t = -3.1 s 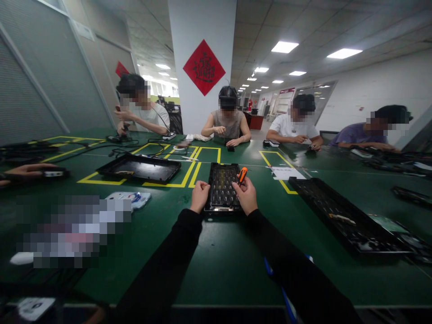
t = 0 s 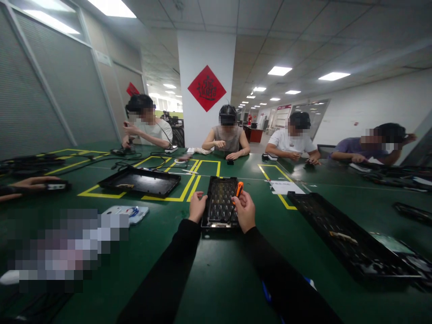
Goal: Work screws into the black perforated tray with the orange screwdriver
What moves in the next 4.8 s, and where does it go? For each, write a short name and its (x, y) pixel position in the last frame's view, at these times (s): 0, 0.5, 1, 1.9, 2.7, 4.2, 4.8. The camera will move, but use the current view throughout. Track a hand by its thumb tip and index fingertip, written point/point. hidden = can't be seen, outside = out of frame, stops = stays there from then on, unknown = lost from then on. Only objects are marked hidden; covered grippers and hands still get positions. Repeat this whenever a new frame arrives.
left hand: (208, 194)/(206, 191) (207, 201)/(210, 196) (207, 201)/(211, 197) stops

